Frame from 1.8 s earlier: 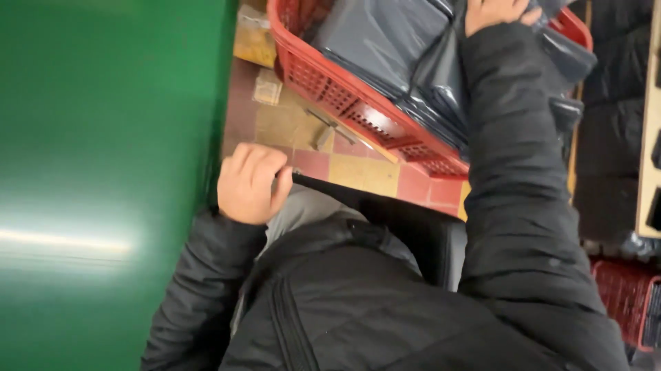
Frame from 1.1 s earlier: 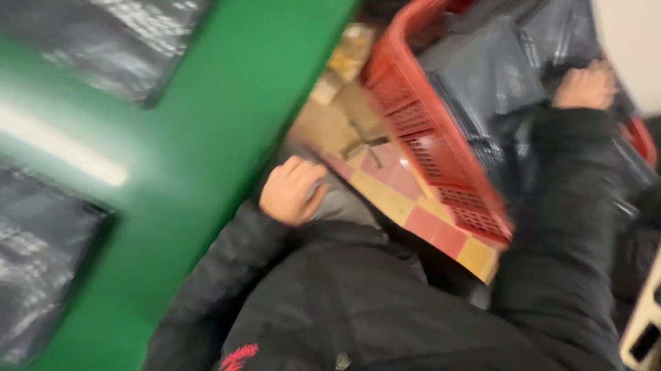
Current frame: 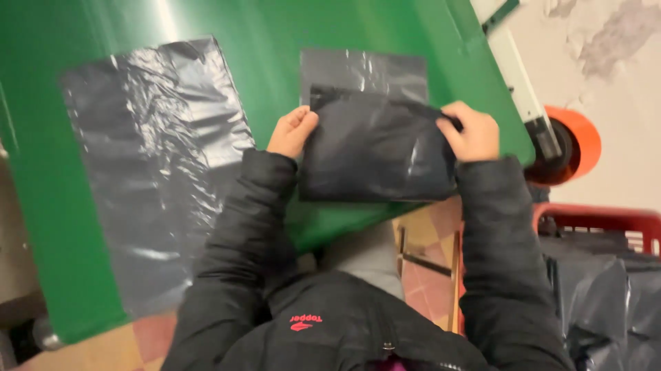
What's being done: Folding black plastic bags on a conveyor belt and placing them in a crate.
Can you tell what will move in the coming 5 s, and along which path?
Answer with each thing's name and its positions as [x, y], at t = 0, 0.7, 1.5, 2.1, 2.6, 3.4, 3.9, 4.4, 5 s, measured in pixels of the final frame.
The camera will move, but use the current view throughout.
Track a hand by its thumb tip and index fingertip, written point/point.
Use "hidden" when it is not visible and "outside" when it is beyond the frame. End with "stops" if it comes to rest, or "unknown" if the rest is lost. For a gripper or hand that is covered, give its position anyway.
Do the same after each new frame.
black plastic bag: [374, 134] [365, 93] [361, 131] [365, 145] [376, 154] [368, 177] stops
black plastic bag: [155, 170] [155, 170] [155, 170] [155, 170] [155, 170] [155, 170] [183, 194] [218, 205] [221, 168]
left hand: [319, 127]/[323, 130] [321, 114]/[310, 99] [311, 111]/[339, 111] [325, 178]/[325, 160] [345, 142]/[341, 163] [250, 263]/[230, 237] [166, 334]/[134, 309] [109, 277]/[155, 287] [102, 161]/[99, 168]
right hand: [438, 123]/[444, 113] [393, 56]/[400, 33] [394, 102]/[395, 99] [393, 171]/[390, 166] [374, 200]/[368, 190] [300, 253]/[293, 236] [240, 287]/[205, 283] [237, 275]/[220, 270] [212, 106]/[216, 101]

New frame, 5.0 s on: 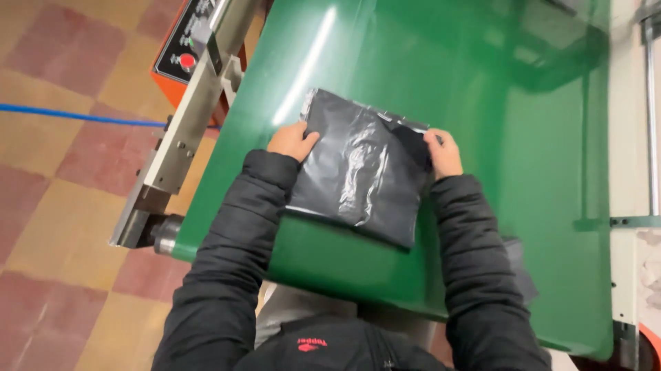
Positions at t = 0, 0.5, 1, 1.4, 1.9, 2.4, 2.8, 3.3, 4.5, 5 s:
black plastic bag: [519, 270] [519, 270] [519, 270] [519, 270] [519, 270] [519, 270] [519, 270] [536, 273] outside hidden
black plastic bag: [359, 168] [365, 162] [364, 176] [358, 216] [361, 234] [372, 221] [406, 236] [530, 272] outside hidden
left hand: [319, 132]/[306, 133] [330, 133]/[318, 120] [323, 151]/[357, 164] [305, 205]/[299, 184] [319, 303]/[317, 302] [365, 220]/[360, 217] [427, 247]/[417, 234] [568, 267]/[554, 254] outside outside
right hand: [427, 134]/[429, 128] [405, 133]/[418, 116] [418, 180]/[422, 172] [409, 260]/[409, 259] [342, 307]/[338, 290] [395, 262]/[386, 252] [439, 283]/[446, 271] [579, 321]/[583, 332] outside unknown

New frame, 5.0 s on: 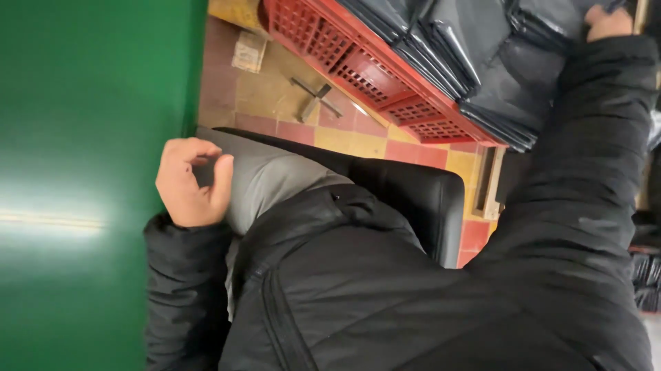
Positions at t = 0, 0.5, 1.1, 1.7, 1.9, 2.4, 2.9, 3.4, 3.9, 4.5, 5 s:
black plastic bag: hidden [19, 168] [44, 178] [29, 187] [34, 166] [53, 152] [47, 162] [122, 170] [141, 165] [168, 137] [159, 103]
left hand: [229, 155]/[213, 149] [224, 202]/[190, 187] [159, 236]/[145, 237] outside/[13, 286] outside outside outside outside/[9, 252] [120, 283]/[112, 286] [60, 227]/[65, 234] [51, 209]/[55, 220]

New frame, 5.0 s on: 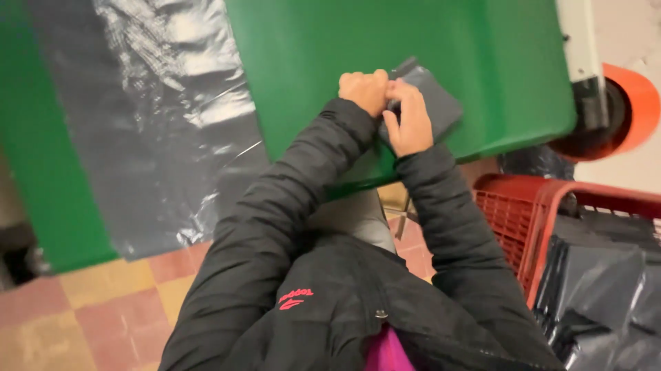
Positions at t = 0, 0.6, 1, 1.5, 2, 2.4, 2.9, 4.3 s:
black plastic bag: [426, 103] [418, 85] stops
black plastic bag: [150, 113] [150, 113] [175, 98] [158, 108] [173, 61] [173, 57] [150, 69] [268, 90]
left hand: [392, 83]/[379, 87] [199, 194]/[189, 176] [134, 207]/[124, 192] [76, 120]/[78, 112] [83, 50]/[75, 57] [81, 39]/[59, 30] [28, 77]/[68, 71] [230, 85]/[215, 76]
right hand: [394, 114]/[399, 97] [319, 164]/[325, 107] [249, 199]/[222, 179] [235, 101]/[235, 91] outside outside [174, 75]/[155, 69] [281, 111]/[303, 85]

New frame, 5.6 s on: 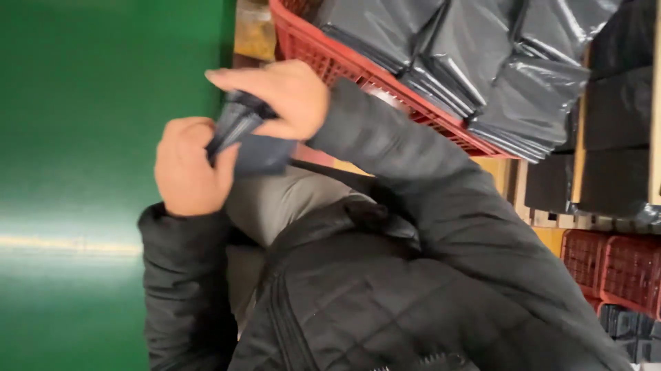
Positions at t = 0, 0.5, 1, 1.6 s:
left hand: [234, 142]/[208, 130] [258, 166]/[258, 171] [268, 217]/[251, 227] [254, 215]/[201, 204]

